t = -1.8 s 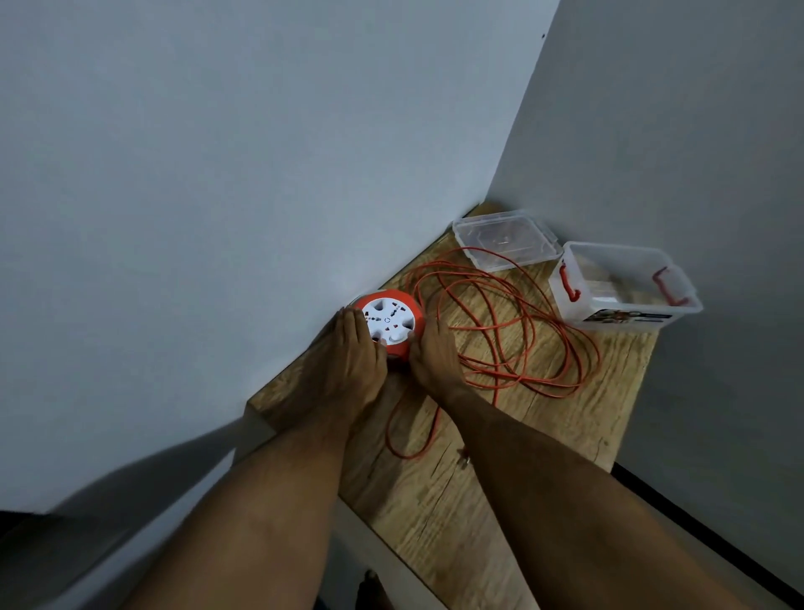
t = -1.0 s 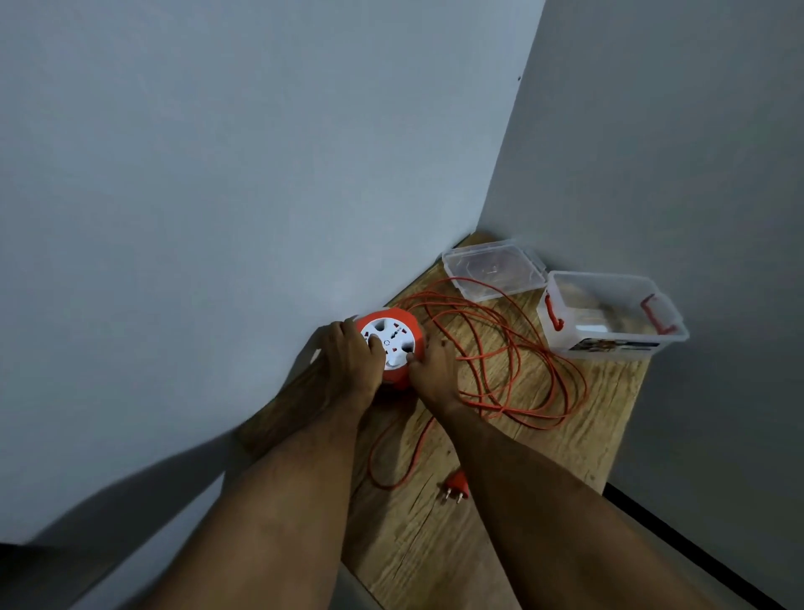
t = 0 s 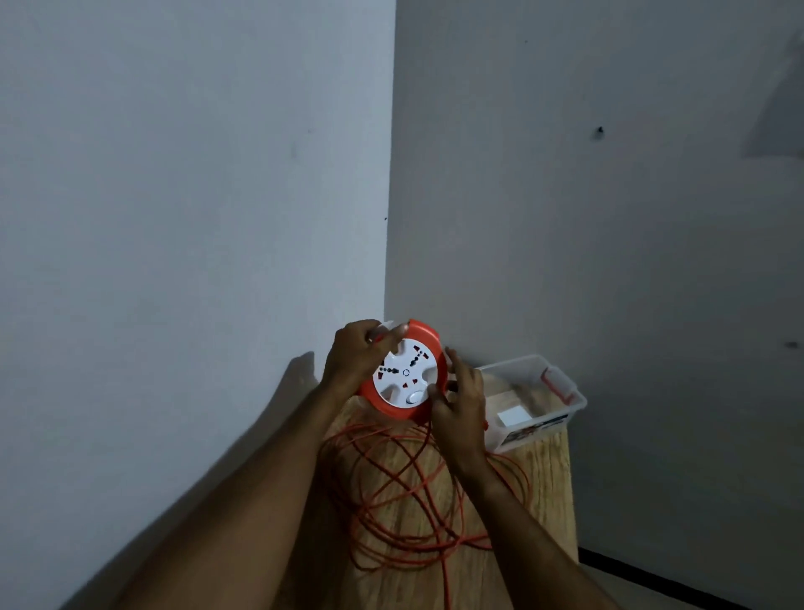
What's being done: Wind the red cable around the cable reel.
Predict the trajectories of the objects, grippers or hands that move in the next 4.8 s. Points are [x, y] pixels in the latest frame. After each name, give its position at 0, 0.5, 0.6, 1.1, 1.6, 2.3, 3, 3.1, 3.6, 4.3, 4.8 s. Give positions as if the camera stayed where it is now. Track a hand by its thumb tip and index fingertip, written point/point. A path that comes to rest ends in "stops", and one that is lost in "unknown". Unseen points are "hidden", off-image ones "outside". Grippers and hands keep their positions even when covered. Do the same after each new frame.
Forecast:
red and white cable reel: [406, 371] [432, 379] [430, 380] [409, 388] [418, 387] [408, 383] [414, 391] [413, 392] [415, 409] [429, 426] [428, 427]
red cable with plug: [415, 497] [410, 510] [412, 509] [409, 512] [410, 513] [407, 508] [417, 503] [412, 504] [406, 518] [410, 520] [407, 524]
left hand: [403, 325]/[383, 351] [453, 336]/[430, 351] [450, 335]/[430, 347] [418, 338]/[397, 366] [433, 337]/[413, 357] [424, 330]/[404, 355] [428, 338]/[411, 348] [431, 342]/[413, 342] [435, 358]/[414, 380] [451, 376]/[419, 399] [443, 374]/[418, 397]
right hand: [432, 383]/[448, 349] [412, 398]/[437, 359] [408, 386]/[434, 358] [419, 391]/[430, 389] [398, 417]/[418, 370] [400, 423]/[399, 378] [399, 375]/[432, 378] [410, 378]/[413, 393] [407, 448]/[405, 403] [404, 424]/[439, 402] [432, 437]/[447, 414]

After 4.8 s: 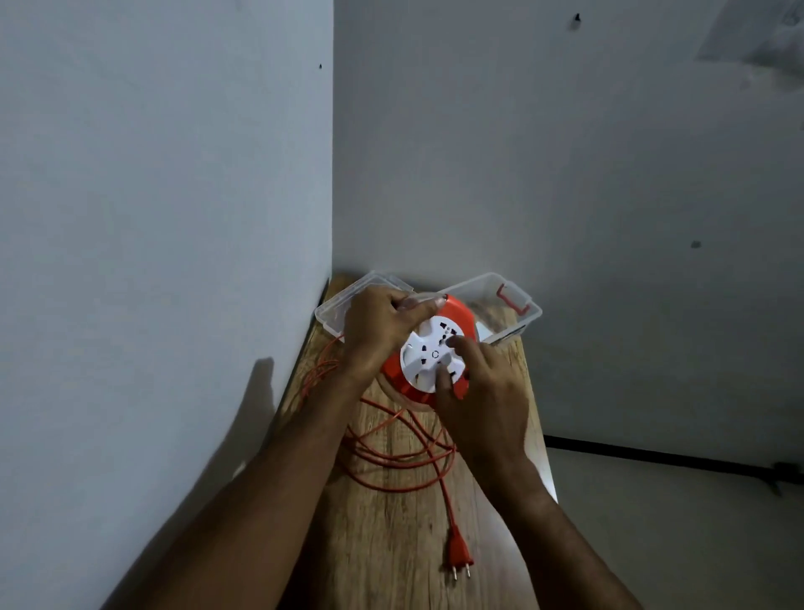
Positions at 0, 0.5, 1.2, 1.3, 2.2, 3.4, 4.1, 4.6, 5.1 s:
left hand: [441, 296]/[414, 324] [454, 309]/[427, 330] [443, 301]/[415, 330] [447, 299]/[421, 323] [461, 297]/[425, 321] [463, 295]/[435, 308] [452, 296]/[423, 314] [463, 303]/[436, 316] [457, 299]/[430, 314]
right hand: [440, 362]/[453, 336] [422, 373]/[435, 326] [441, 369]/[457, 339] [432, 379]/[445, 337] [425, 339]/[460, 324] [421, 335]/[456, 331] [426, 388]/[423, 343] [418, 377]/[435, 333] [431, 336]/[440, 351]

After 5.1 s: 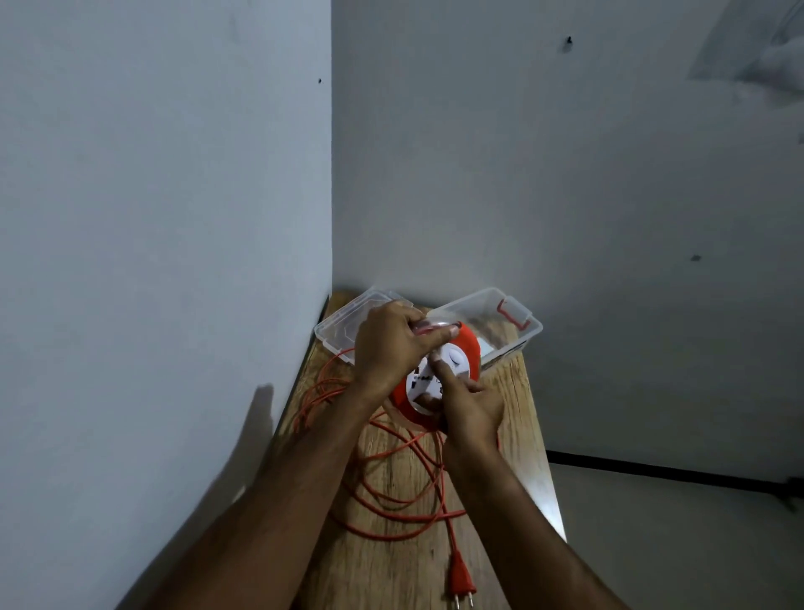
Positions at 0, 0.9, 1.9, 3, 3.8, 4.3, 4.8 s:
red and white cable reel: [436, 374] [438, 375] [430, 377] [429, 386] [422, 381] [416, 378] [403, 380]
left hand: [457, 321]/[430, 335] [466, 327]/[436, 341] [450, 323]/[421, 345] [441, 336]/[416, 358] [441, 335]/[415, 356] [428, 333]/[409, 351] [406, 334]/[391, 350]
right hand: [431, 358]/[440, 373] [413, 391]/[437, 354] [426, 407]/[434, 363] [417, 363]/[430, 377] [403, 406]/[426, 359] [395, 381]/[423, 351] [409, 375]/[424, 374]

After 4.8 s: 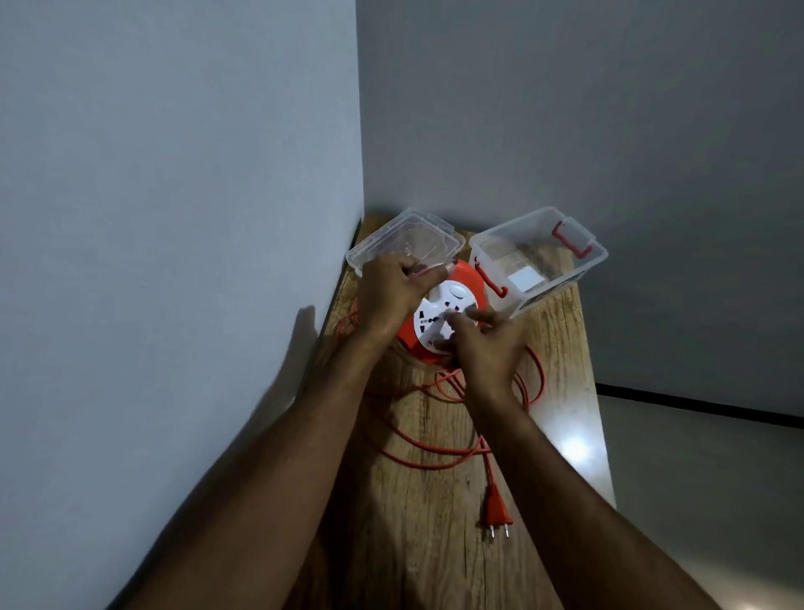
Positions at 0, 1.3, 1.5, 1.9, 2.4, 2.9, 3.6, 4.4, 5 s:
red and white cable reel: [443, 313] [431, 308] [427, 310] [425, 306] [437, 307] [428, 302] [438, 302] [431, 300] [447, 300]
left hand: [448, 260]/[431, 278] [448, 256]/[424, 264] [439, 257]/[416, 271] [438, 251]/[412, 277] [448, 253]/[423, 276] [432, 247]/[412, 270] [448, 245]/[426, 266] [442, 246]/[423, 266] [464, 249]/[438, 257]
right hand: [451, 308]/[468, 306] [420, 289]/[439, 308] [425, 296]/[434, 317] [416, 336]/[423, 289] [416, 294]/[451, 288] [438, 299]/[447, 298] [414, 295]/[448, 275] [405, 321]/[438, 276] [442, 272]/[449, 292]

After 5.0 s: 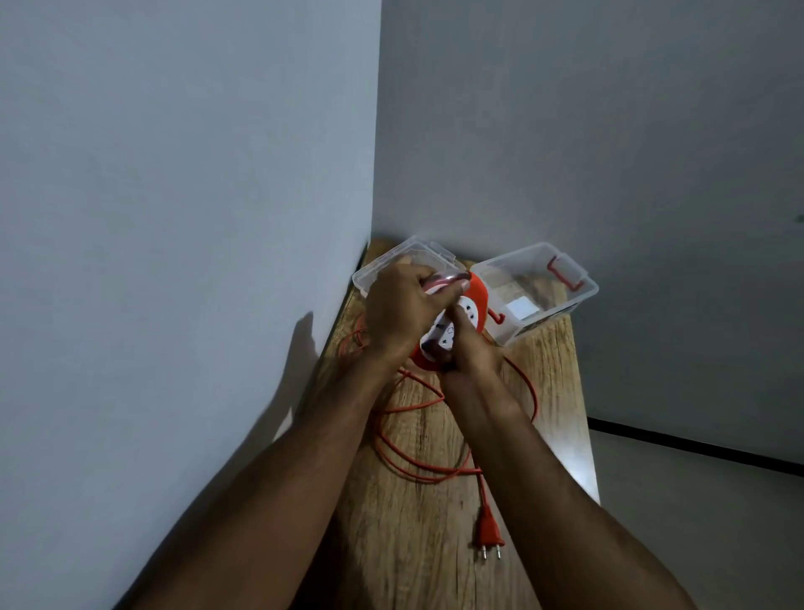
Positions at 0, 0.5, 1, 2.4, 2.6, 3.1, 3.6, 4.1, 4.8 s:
left hand: [468, 276]/[443, 282] [446, 265]/[430, 281] [453, 272]/[436, 284] [455, 272]/[437, 276] [469, 274]/[443, 279] [449, 266]/[433, 277] [457, 274]/[436, 288] [472, 274]/[446, 277] [453, 271]/[436, 279]
right hand: [446, 296]/[451, 316] [439, 321]/[463, 306] [417, 323]/[447, 294] [420, 309]/[456, 301] [443, 297]/[440, 316] [438, 321]/[458, 310] [418, 329]/[451, 302] [453, 295]/[437, 309] [414, 332]/[450, 296]

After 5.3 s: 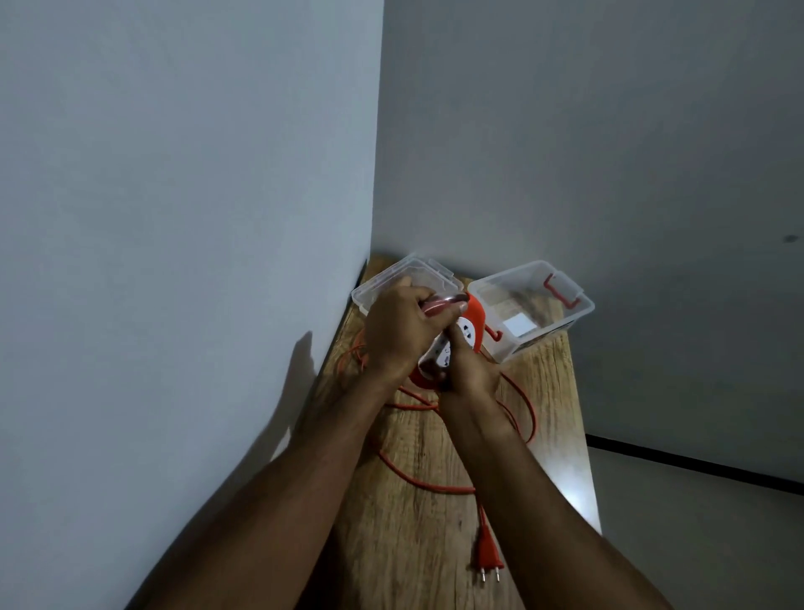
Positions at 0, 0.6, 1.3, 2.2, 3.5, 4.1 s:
red and white cable reel: [450, 341] [437, 331] [443, 340] [429, 346] [427, 342] [439, 339]
red cable with plug: [433, 430] [441, 434] [438, 425] [442, 438] [442, 446] [447, 443]
left hand: [467, 298]/[438, 295] [447, 282]/[427, 290] [463, 293]/[440, 299] [457, 295]/[439, 302] [453, 290]/[427, 304] [463, 287]/[435, 303]
right hand: [446, 319]/[448, 338] [423, 342]/[451, 317] [434, 319]/[455, 336] [425, 384]/[419, 333] [418, 384]/[416, 320] [417, 330]/[448, 305]

